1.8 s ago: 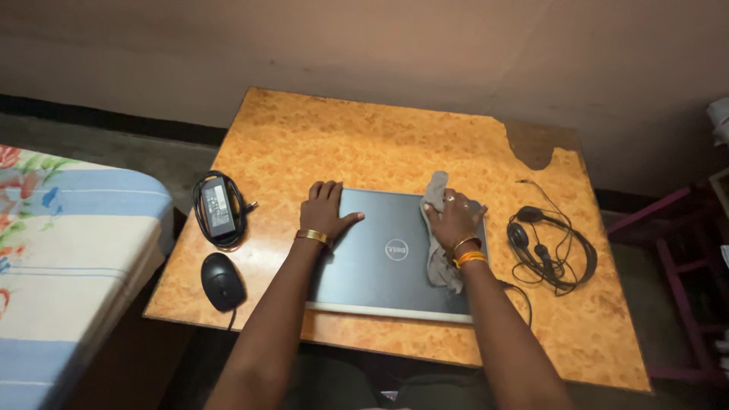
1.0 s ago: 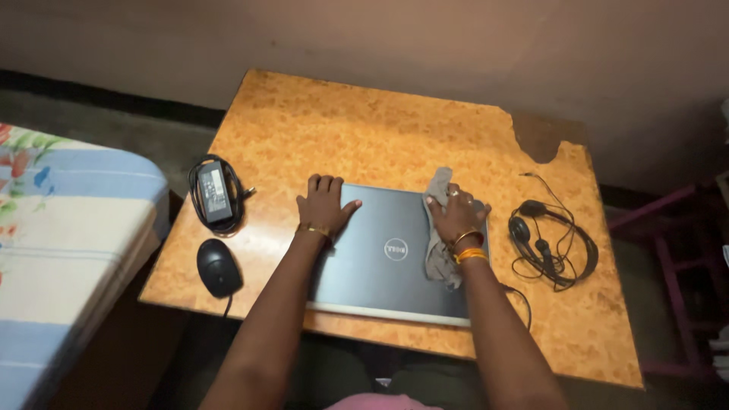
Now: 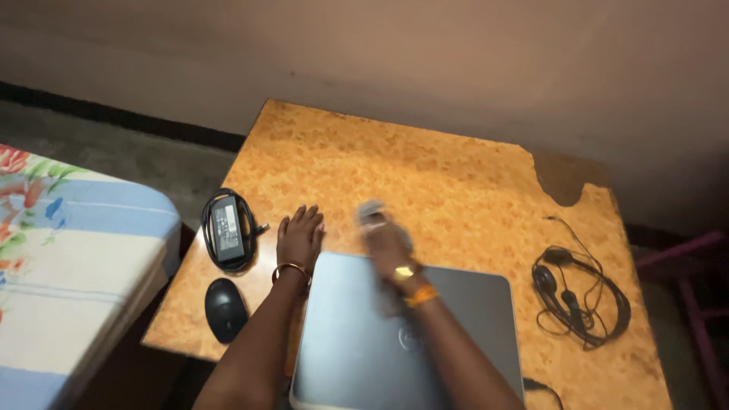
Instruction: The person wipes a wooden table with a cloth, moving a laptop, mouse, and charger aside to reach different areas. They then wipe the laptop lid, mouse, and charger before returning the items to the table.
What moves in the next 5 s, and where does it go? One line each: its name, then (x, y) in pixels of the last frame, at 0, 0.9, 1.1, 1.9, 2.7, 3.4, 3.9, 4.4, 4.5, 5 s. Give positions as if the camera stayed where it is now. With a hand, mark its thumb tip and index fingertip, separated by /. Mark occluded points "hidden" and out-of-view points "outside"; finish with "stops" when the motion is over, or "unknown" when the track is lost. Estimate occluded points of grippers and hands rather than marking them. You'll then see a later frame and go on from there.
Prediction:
grey cloth: (382, 241) (365, 209) (393, 189) (347, 174) (496, 210) (330, 157) (468, 175) (483, 185) (489, 174) (388, 171)
left hand: (320, 227)/(322, 216) (322, 200)/(317, 181) (321, 197)/(317, 178) (322, 192)/(316, 174) (321, 189)/(315, 171) (323, 190)/(309, 167) stops
right hand: (371, 228)/(373, 226) (348, 226)/(351, 209) (378, 182)/(392, 161) (333, 169)/(335, 152) (480, 200)/(494, 184) (321, 157)/(320, 143) (456, 162)/(465, 145) (469, 176)/(481, 156) (475, 163)/(490, 151) (376, 168)/(387, 147)

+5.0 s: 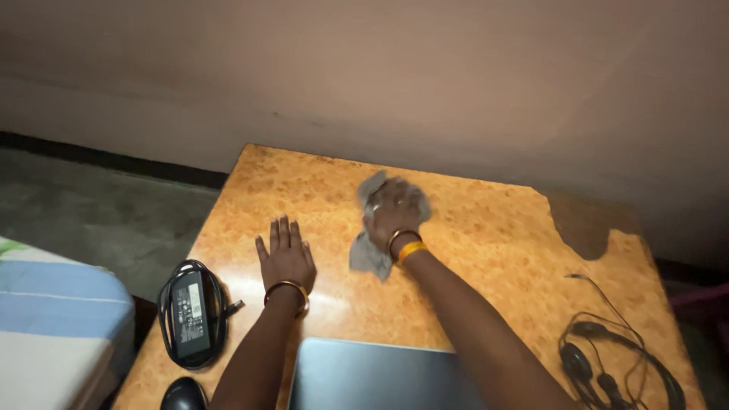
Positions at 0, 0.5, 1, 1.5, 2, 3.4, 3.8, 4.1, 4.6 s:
grey cloth: (383, 221) (470, 223) (361, 229) (485, 236) (327, 186) (379, 198) (342, 213) (459, 221) (447, 238)
right hand: (370, 219)/(382, 193) (449, 211)/(465, 192) (344, 226)/(350, 201) (463, 226)/(477, 205) (305, 179)/(321, 161) (364, 187)/(380, 169) (326, 218)/(328, 198) (438, 218)/(447, 201) (427, 222)/(451, 213)

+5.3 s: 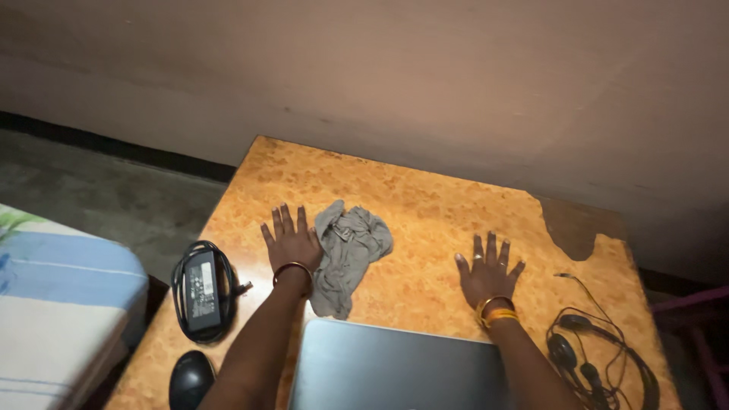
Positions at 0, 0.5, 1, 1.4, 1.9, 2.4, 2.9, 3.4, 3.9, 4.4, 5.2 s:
grey cloth: (347, 251) (393, 237) (317, 235) (300, 238) (345, 218) (378, 243) (426, 240) (259, 219) (267, 221) (250, 251) (454, 260)
left hand: (312, 230)/(298, 206) (404, 242)/(395, 211) (329, 231)/(308, 204) (312, 233)/(282, 211) (358, 213)/(336, 189) (394, 245)/(381, 214) (430, 236)/(422, 211) (276, 209)/(252, 190) (275, 213)/(253, 191) (261, 244)/(225, 228) (476, 244)/(457, 219)

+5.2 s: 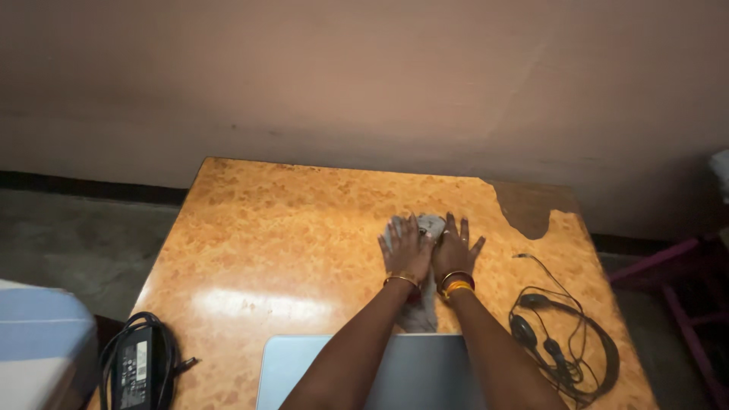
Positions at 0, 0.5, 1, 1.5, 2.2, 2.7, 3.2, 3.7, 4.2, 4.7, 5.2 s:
grey Dell laptop: (404, 378) (404, 378) (404, 378) (404, 378) (382, 377) (382, 380) (390, 332) (385, 241) stops
grey cloth: (421, 253) (412, 267) (486, 316) outside stops
left hand: (431, 236)/(411, 213) (325, 294)/(333, 277) (365, 405)/(343, 354) outside outside/(231, 402) (251, 385)/(261, 405) (276, 338)/(282, 325) (298, 240)/(299, 236) (299, 233)/(300, 233) (300, 230)/(297, 228) (309, 237)/(298, 238)
right hand: (433, 235)/(444, 217) (419, 286)/(405, 262) (491, 322)/(477, 303) outside outside/(502, 405) (494, 400)/(495, 402) (496, 368)/(499, 361) (473, 250)/(475, 247) (479, 245)/(476, 244) stops

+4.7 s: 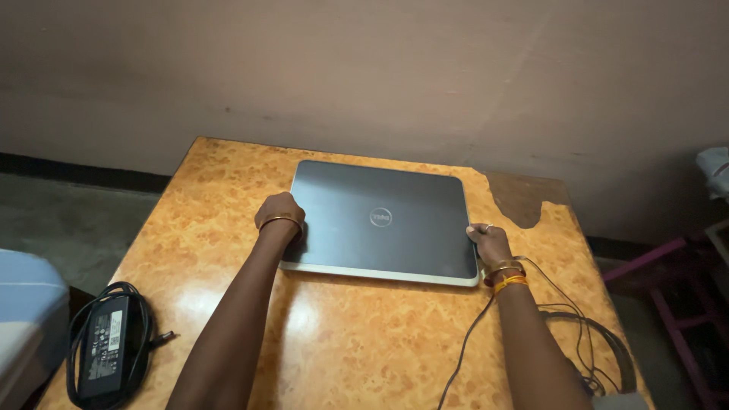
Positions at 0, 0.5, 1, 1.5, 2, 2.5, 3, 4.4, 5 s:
left hand: (293, 208)/(290, 208) (302, 216)/(291, 219) (323, 252)/(281, 215) (327, 311)/(275, 258) outside/(298, 364) outside (345, 400)/(357, 382) outside outside
right hand: (468, 228)/(467, 228) (469, 227)/(467, 228) (467, 230)/(469, 231) (460, 258)/(482, 243) (382, 384)/(413, 347) outside/(414, 394) outside outside outside

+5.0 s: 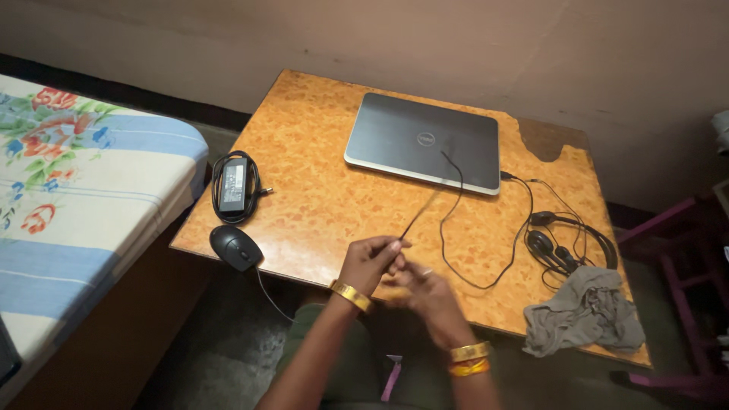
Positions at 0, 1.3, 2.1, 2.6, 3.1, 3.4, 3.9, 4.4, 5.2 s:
black wired mouse: (236, 247) (310, 244) (401, 238) (400, 235) (398, 236) (398, 244) stops
black wired headset: (568, 244) (568, 244) (568, 244) (568, 244) (568, 244) (577, 241) (580, 231) (578, 190) (537, 167)
left hand: (398, 247)/(408, 248) (326, 260)/(319, 232) (420, 249)/(398, 221) (417, 248)/(393, 221) (413, 245)/(390, 222) (406, 237)/(388, 223) (395, 226)/(381, 221) (399, 209)/(369, 196) (414, 206)/(379, 186)
right hand: (403, 284)/(395, 275) (471, 260)/(460, 253) (491, 277)/(509, 271) (551, 270)/(569, 249) (562, 269)/(563, 255) (558, 260)/(563, 250) (559, 243)/(567, 243) (591, 168)/(596, 160) (545, 192)/(545, 169)

